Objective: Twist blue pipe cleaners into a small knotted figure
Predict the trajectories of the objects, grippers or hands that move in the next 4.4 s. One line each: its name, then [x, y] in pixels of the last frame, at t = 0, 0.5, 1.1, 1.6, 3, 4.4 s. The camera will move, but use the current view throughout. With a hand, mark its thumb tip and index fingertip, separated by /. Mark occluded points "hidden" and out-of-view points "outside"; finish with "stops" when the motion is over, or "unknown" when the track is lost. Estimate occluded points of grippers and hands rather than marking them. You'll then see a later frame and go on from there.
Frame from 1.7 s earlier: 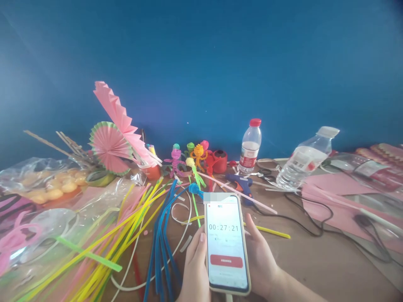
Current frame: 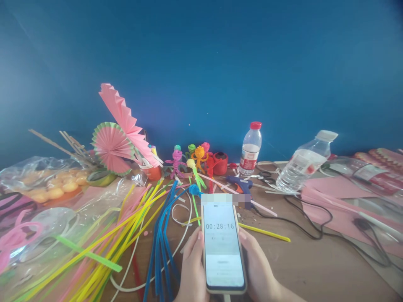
right hand: [236, 230]/[225, 227] [242, 237]/[240, 216] [242, 233]/[240, 215] [241, 231]/[240, 213] [237, 232]/[231, 218] [233, 241]/[236, 210]

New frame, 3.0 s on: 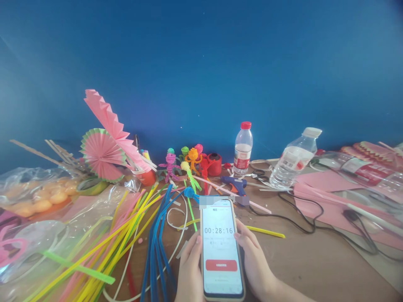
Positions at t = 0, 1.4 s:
right hand: [232, 233]/[227, 219] [228, 243]/[231, 211]

